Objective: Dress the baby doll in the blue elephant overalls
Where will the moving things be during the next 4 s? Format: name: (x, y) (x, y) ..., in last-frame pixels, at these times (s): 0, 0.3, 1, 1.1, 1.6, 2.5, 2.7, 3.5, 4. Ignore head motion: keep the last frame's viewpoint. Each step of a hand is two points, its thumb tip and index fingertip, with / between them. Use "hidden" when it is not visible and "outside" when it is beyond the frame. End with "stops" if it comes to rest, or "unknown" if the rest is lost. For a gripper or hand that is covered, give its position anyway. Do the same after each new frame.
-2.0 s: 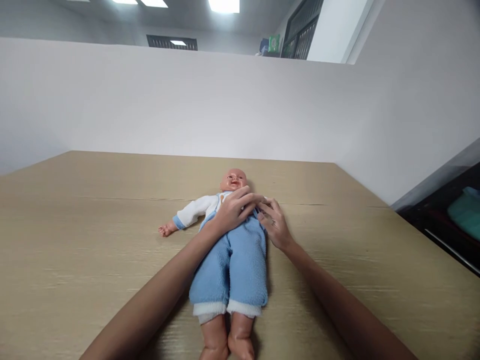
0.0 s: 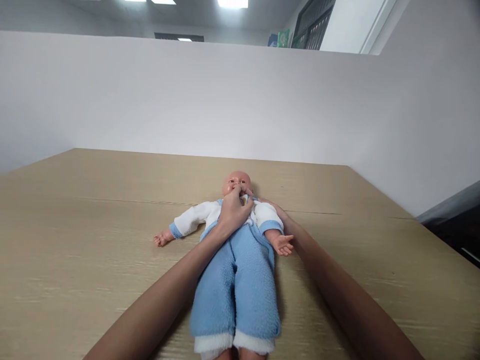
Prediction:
left hand: (250, 198)/(252, 195) (253, 203)/(255, 202) (258, 204)/(256, 202) (258, 202)/(256, 200) (209, 216)/(210, 219) (206, 225)/(207, 228) (208, 222)/(207, 227) (274, 230)/(272, 208) (271, 222)/(272, 209)

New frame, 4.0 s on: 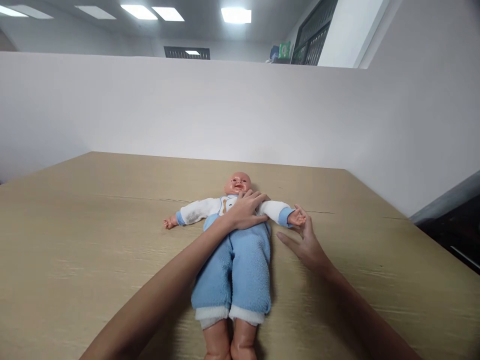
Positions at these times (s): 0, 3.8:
baby doll in blue elephant overalls: (235, 243) (219, 229)
left hand: (268, 217)/(269, 206) (224, 175)/(227, 174)
right hand: (281, 233)/(296, 208) (268, 231)/(267, 228)

